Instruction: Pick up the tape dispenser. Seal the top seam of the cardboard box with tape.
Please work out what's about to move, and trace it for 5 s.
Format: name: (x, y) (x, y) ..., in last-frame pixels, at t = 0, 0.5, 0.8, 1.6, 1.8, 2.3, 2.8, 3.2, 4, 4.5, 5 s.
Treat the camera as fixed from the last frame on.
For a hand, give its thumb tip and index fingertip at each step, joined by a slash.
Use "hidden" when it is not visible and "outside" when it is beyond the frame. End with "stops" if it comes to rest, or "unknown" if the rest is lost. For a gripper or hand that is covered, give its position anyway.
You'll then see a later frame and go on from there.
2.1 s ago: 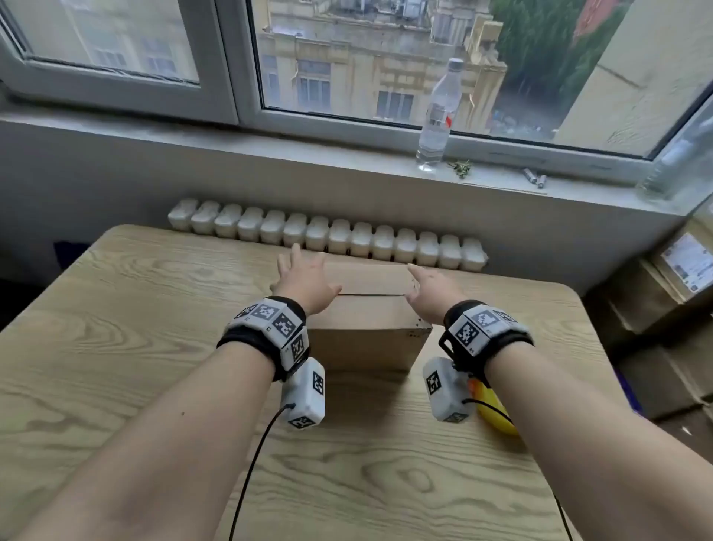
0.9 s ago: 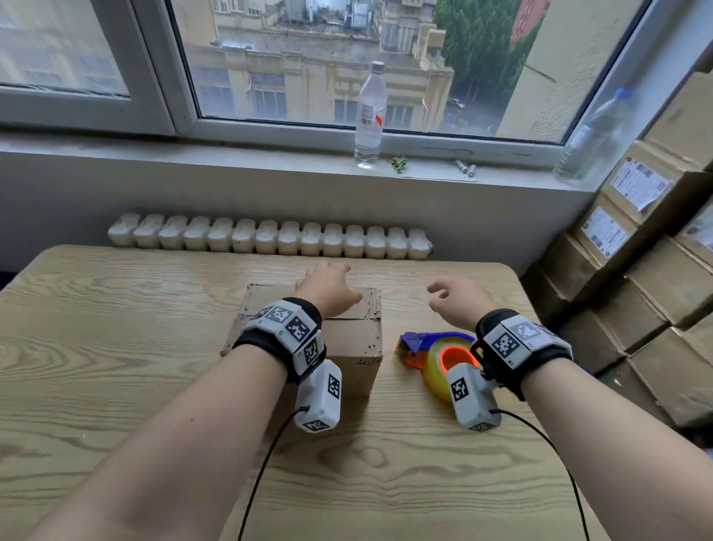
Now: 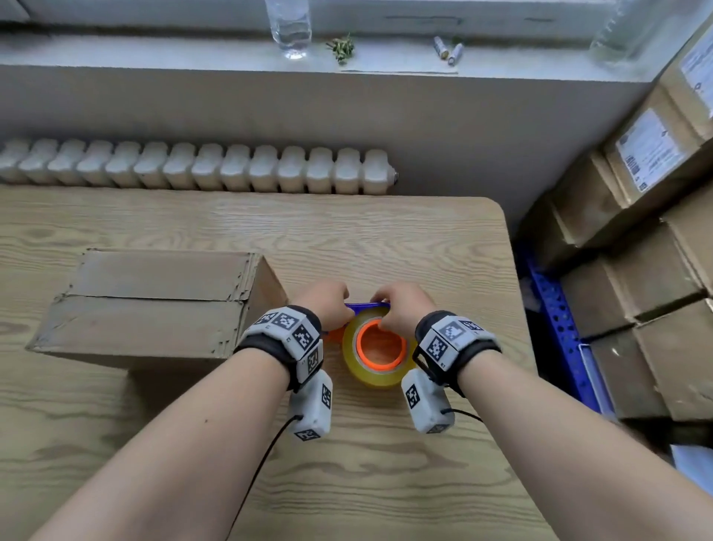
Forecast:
blue and orange tape dispenser with tape roll: (372, 342) (384, 332) (395, 297) (240, 238) (180, 242) (86, 256) (66, 260) (55, 258) (71, 283) (81, 288) (98, 292)
left hand: (351, 310)/(345, 293) (349, 284)/(336, 273) (338, 248)/(331, 262) (148, 200)/(146, 220) (88, 221)/(98, 226) (27, 257)/(6, 260) (13, 251)/outside (14, 247)/outside (39, 277)/(29, 286) (58, 282)/(48, 293) (79, 295)/(62, 312)
right hand: (385, 319)/(371, 305) (400, 315)/(400, 295) (414, 284)/(408, 267) (250, 256)/(240, 195) (168, 270)/(163, 198) (50, 278)/(26, 207) (14, 278)/outside outside (50, 299)/outside (60, 302)/(11, 253) (73, 308)/(31, 260)

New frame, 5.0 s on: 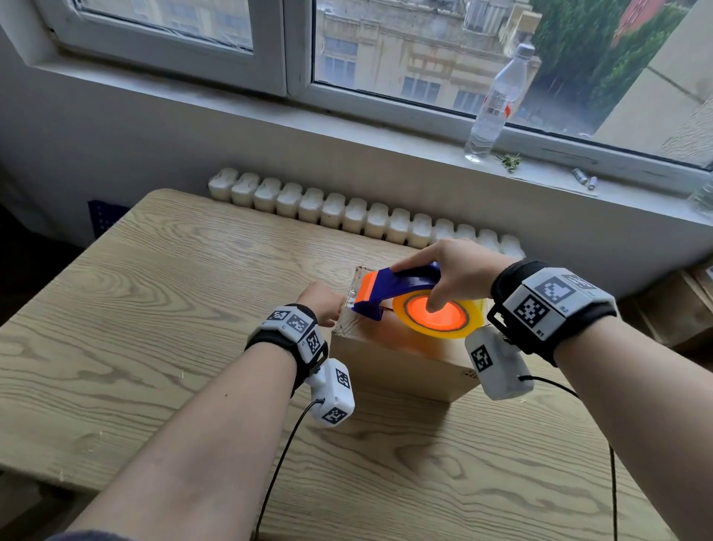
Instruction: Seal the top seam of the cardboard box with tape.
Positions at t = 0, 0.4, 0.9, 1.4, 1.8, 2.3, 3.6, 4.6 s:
blue and orange tape dispenser with tape roll: (419, 300) (423, 303) (429, 302) (437, 303) (439, 303) (445, 302) (505, 317) (527, 317)
left hand: (341, 299)/(342, 309) (357, 302)/(349, 314) (356, 329)/(373, 267) (363, 349)/(381, 265) (370, 346)/(382, 263) (369, 349)/(382, 277) (419, 369)/(436, 275) (408, 357)/(431, 279)
right hand: (428, 307)/(388, 267) (429, 306)/(388, 270) (434, 305)/(397, 267) (444, 308)/(408, 265) (448, 306)/(412, 265) (462, 310)/(419, 267) (531, 321)/(470, 285) (559, 324)/(503, 276)

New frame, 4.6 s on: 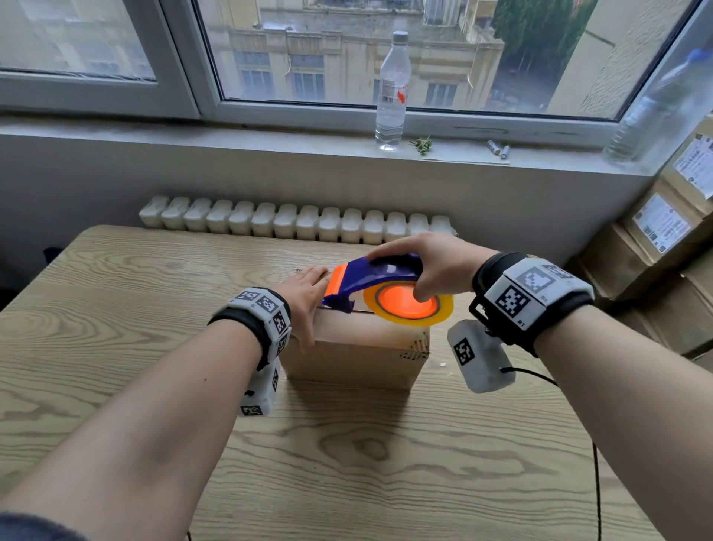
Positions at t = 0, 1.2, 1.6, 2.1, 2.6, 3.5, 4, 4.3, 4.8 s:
blue and orange tape dispenser with tape roll: (391, 289) (450, 293) (448, 292) (455, 290) (498, 289) (502, 296) (505, 297) (510, 300) (497, 310)
left hand: (310, 348)/(332, 269) (394, 325)/(374, 273) (412, 340)/(385, 268) (383, 353)/(387, 267) (384, 351)/(391, 267) (471, 317)/(424, 263) (480, 314)/(424, 259) (469, 316)/(425, 258) (470, 317)/(429, 261)
right hand: (420, 291)/(364, 253) (475, 285)/(414, 259) (475, 285)/(416, 253) (468, 286)/(421, 258) (537, 291)/(474, 248) (518, 313)/(478, 253) (538, 315)/(491, 257) (523, 311)/(491, 259) (508, 326)/(470, 281)

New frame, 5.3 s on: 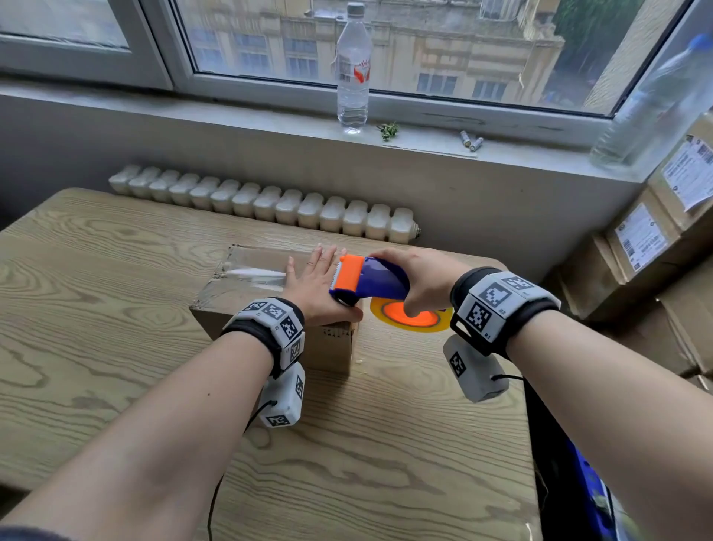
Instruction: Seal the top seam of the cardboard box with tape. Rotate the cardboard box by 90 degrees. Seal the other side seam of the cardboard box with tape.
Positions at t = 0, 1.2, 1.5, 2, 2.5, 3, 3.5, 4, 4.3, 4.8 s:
brown cardboard box: (278, 303) (278, 303) (278, 303) (278, 303) (278, 303) (278, 303) (278, 303) (268, 307) (261, 310) (268, 289)
blue and orange tape dispenser with tape roll: (392, 292) (424, 310) (425, 312) (457, 323) (411, 315) (413, 336) (410, 259) (388, 253) (359, 251) (335, 236)
left hand: (362, 313)/(344, 246) (367, 287)/(358, 246) (365, 288)/(370, 249) (368, 288)/(370, 251) (362, 295)/(369, 250) (364, 298)/(369, 249) (335, 295)/(316, 238) (269, 267)/(254, 258) (254, 296)/(228, 276) (249, 265)/(226, 275)
right hand: (409, 309)/(370, 257) (446, 321)/(408, 280) (448, 329)/(411, 285) (484, 335)/(441, 283) (416, 307)/(388, 281) (418, 323)/(409, 322) (416, 260)/(423, 245) (391, 254)/(402, 235) (362, 252)/(376, 232) (340, 239)/(353, 210)

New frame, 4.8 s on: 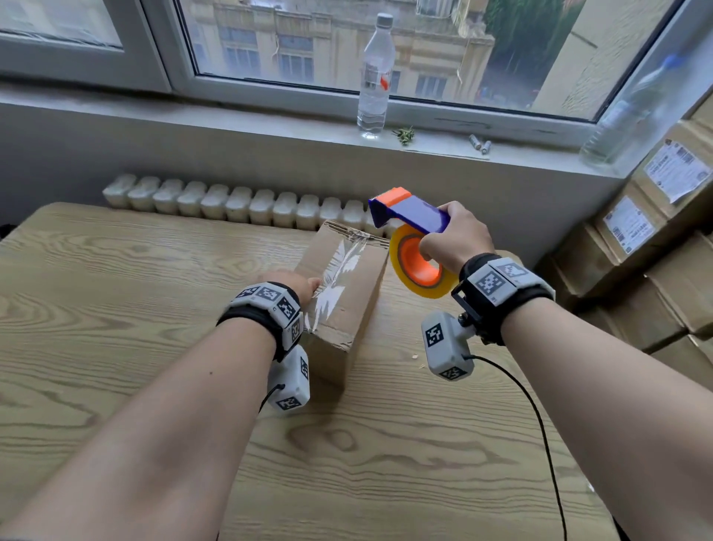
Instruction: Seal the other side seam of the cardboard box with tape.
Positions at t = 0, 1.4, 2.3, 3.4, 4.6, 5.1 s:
brown cardboard box: (339, 297) (352, 301) stops
blue and orange tape dispenser with tape roll: (417, 243) (371, 284) (386, 327) (378, 330) (374, 324) (376, 322)
left hand: (318, 276)/(287, 287) (314, 265)/(314, 268) (283, 295)/(277, 304) (296, 302)/(282, 314) (310, 301)/(302, 316) (326, 311)/(302, 318)
right hand: (427, 245)/(430, 218) (388, 298)/(370, 248) (400, 333)/(365, 267) (383, 328)/(343, 288) (372, 321)/(336, 289) (377, 320)/(341, 284)

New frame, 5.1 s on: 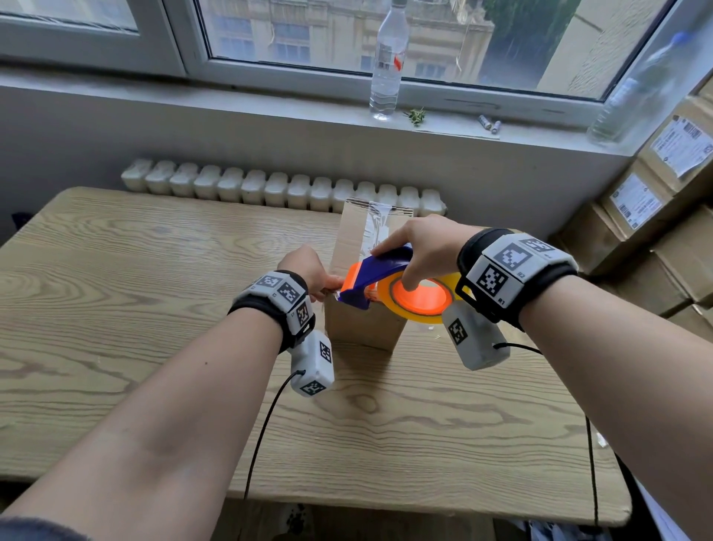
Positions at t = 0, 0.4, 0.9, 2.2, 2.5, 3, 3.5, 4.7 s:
blue and orange tape dispenser with tape roll: (403, 284) (412, 286) (452, 295) (457, 300) (456, 302) (460, 304) (513, 311) (479, 320)
left hand: (351, 280)/(327, 288) (347, 279)/(329, 289) (347, 280)/(328, 292) (378, 288)/(357, 239) (396, 283)/(381, 250) (395, 280)/(383, 254) (402, 287)/(383, 255) (421, 299)/(387, 254)
right hand: (405, 282)/(368, 251) (424, 290)/(376, 250) (480, 300)/(418, 255) (489, 303)/(419, 267) (486, 311)/(433, 259) (490, 317)/(437, 268) (546, 325)/(486, 271) (505, 313)/(452, 288)

